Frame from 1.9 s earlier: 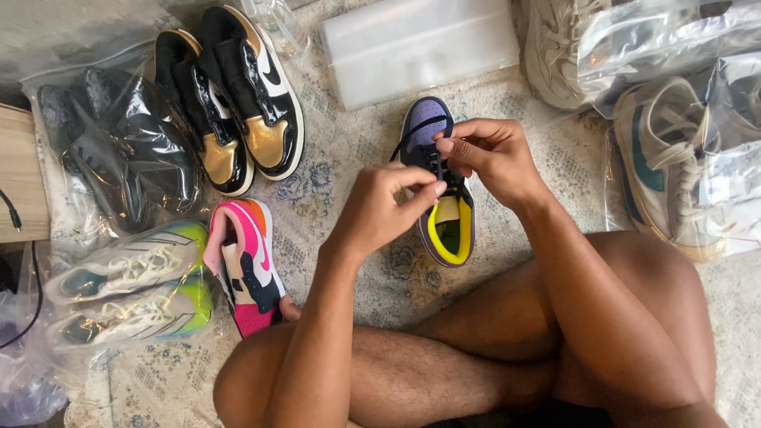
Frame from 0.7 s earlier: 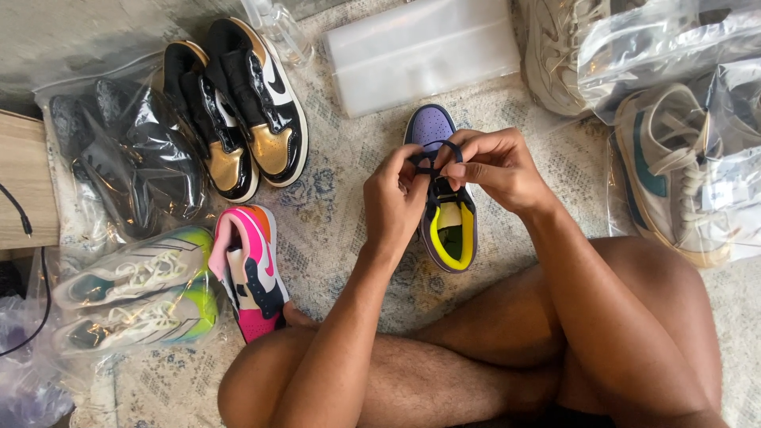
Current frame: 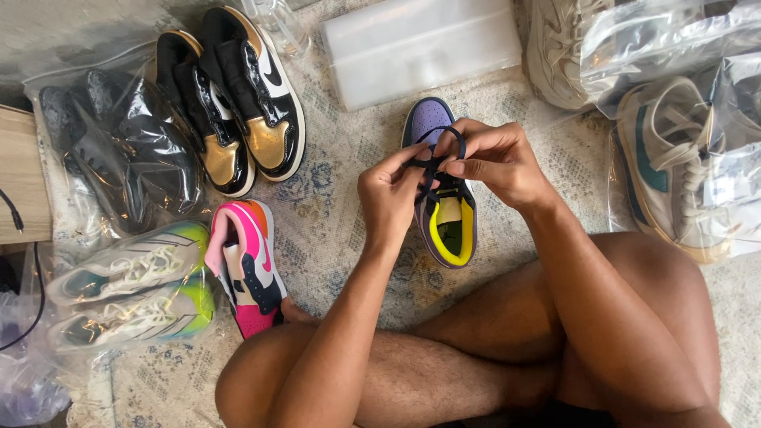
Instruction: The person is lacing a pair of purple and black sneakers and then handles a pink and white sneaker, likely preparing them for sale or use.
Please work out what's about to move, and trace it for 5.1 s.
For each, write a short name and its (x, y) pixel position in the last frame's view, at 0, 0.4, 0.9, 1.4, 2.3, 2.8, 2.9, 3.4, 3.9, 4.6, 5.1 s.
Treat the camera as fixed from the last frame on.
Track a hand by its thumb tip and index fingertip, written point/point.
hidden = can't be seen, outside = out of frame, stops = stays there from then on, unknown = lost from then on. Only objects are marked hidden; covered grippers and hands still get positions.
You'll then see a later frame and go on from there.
black shoelace: (438, 162) (438, 162) (440, 153) (439, 150) (453, 192) stops
left hand: (424, 159)/(424, 145) (427, 159)/(430, 137) (423, 160)/(417, 124) (379, 136)/(378, 111) (354, 150)/(353, 130) (394, 187)/(357, 164) (400, 187)/(383, 163) (440, 202)/(444, 196) (428, 200)/(427, 199) (414, 197)/(416, 205) (433, 194)/(425, 207)
right hand: (448, 168)/(446, 165) (446, 169)/(443, 165) (452, 159)/(447, 156) (486, 126)/(474, 148) (581, 110)/(573, 124) (539, 134)/(540, 153) (528, 152)/(538, 135) (472, 205)/(468, 196) (477, 206)/(474, 196) (490, 197)/(486, 197) (477, 206)/(482, 212)

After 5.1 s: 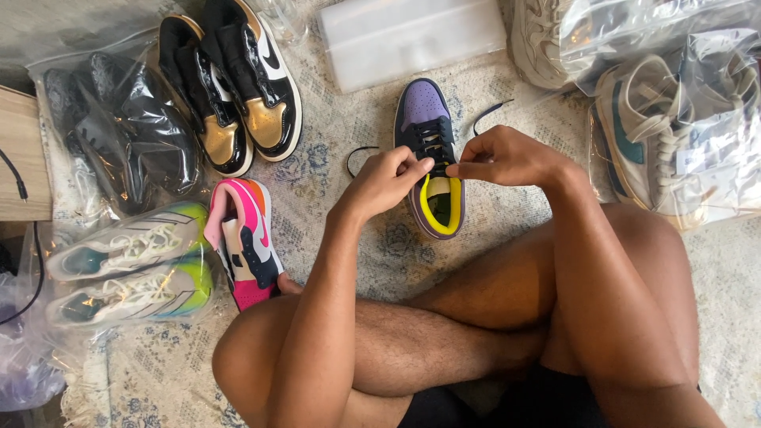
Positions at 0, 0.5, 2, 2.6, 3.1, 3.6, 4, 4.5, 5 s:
left hand: (421, 165)/(414, 180) (420, 171)/(418, 181) (427, 137)/(422, 158) (433, 141)/(427, 159) (425, 138)/(423, 155) (432, 161)/(424, 155) (420, 173)/(416, 174) (418, 166)/(414, 180) (420, 132)/(420, 152)
right hand: (463, 175)/(468, 183) (456, 159)/(458, 169) (454, 131)/(456, 147) (450, 123)/(453, 139) (452, 124)/(457, 138) (444, 136)/(448, 134) (455, 163)/(459, 157) (466, 161)/(471, 164) (452, 123)/(453, 141)

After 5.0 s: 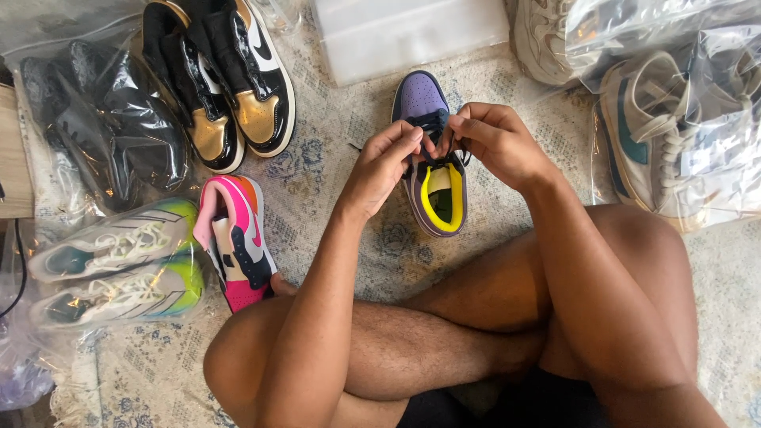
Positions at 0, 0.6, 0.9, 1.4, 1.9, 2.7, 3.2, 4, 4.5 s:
black shoelace: (435, 152) (434, 142) (435, 142) (435, 132) (435, 131) (433, 134) (437, 140) stops
left hand: (420, 128)/(420, 148) (428, 130)/(426, 149) (431, 132)/(432, 149) (422, 122)/(430, 135) (426, 130)/(438, 126) (432, 135)/(430, 127) (429, 135)/(431, 123) (440, 155)/(439, 149) (427, 153)/(419, 138)
right hand: (453, 119)/(455, 137) (445, 127)/(449, 141) (446, 130)/(452, 144) (445, 128)/(440, 132) (444, 130)/(436, 123) (442, 140)/(439, 124) (442, 128)/(438, 130) (449, 124)/(448, 134) (446, 126)/(447, 131)

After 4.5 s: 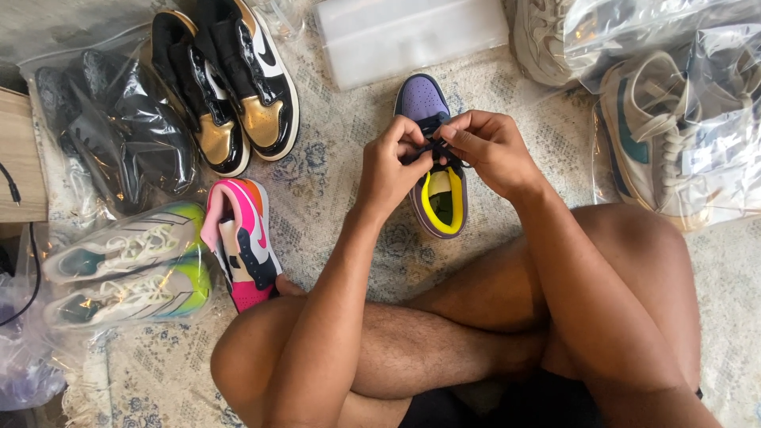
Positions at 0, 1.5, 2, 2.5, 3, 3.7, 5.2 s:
black shoelace: (436, 149) (437, 158) (438, 162) (437, 167) (435, 167) (435, 170) (433, 175)
left hand: (427, 156)/(418, 142) (405, 156)/(407, 145) (390, 171)/(394, 165) (393, 183)/(394, 172) (385, 187)/(386, 179) (373, 192)/(383, 188) (372, 185)/(366, 194)
right hand: (445, 129)/(446, 134) (501, 156)/(501, 158) (507, 153)/(509, 153) (486, 167)/(487, 160) (490, 163)/(486, 153) (498, 165)/(491, 160) (509, 181)/(505, 185)

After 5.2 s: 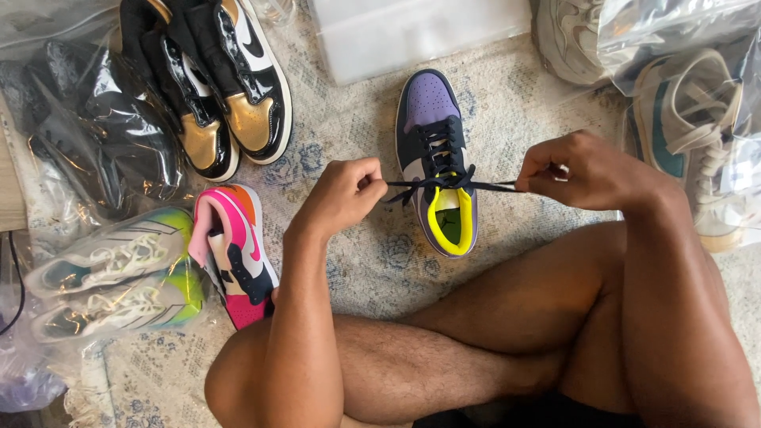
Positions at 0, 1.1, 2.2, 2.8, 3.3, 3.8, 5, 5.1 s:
black shoelace: (446, 178) (447, 162) (442, 173) (443, 174) (444, 178) (444, 178) (453, 176) (454, 176)
left hand: (377, 187)/(371, 199) (465, 201)/(451, 214) (417, 171)/(415, 177) (425, 160)/(422, 165) (415, 172)/(413, 171) (409, 181)/(398, 154) (443, 185)/(440, 183) (441, 186)/(436, 184)
right hand: (531, 186)/(527, 190) (468, 167)/(427, 183) (477, 176)/(458, 166) (472, 213)/(455, 209) (489, 180)/(472, 168) (481, 157)/(472, 153) (479, 184)/(467, 167) (479, 180)/(471, 168)

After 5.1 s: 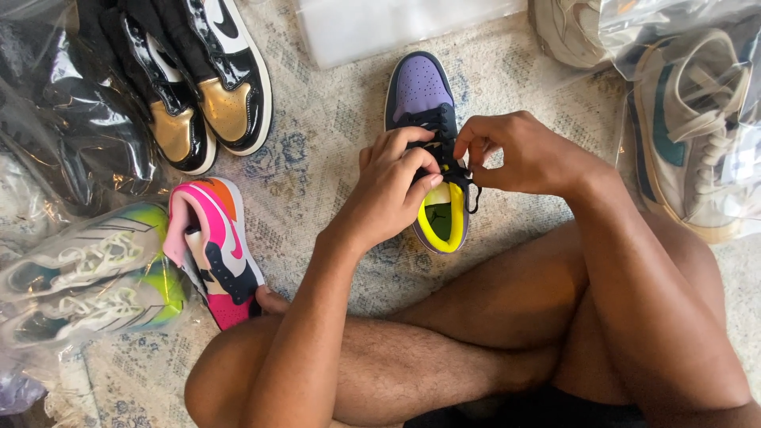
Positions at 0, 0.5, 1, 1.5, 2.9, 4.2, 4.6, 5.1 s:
left hand: (436, 178)/(430, 175) (438, 190)/(433, 178) (438, 184)/(437, 179) (436, 187)/(435, 181) (397, 177)/(405, 172) (396, 171)/(402, 169) (410, 182)/(416, 176) (413, 169)/(415, 167)
right hand: (477, 172)/(468, 159) (478, 176)/(463, 162) (473, 140)/(461, 132) (475, 139)/(461, 118) (481, 161)/(471, 138) (463, 145)/(458, 140) (460, 147)/(456, 140) (460, 150)/(456, 140)

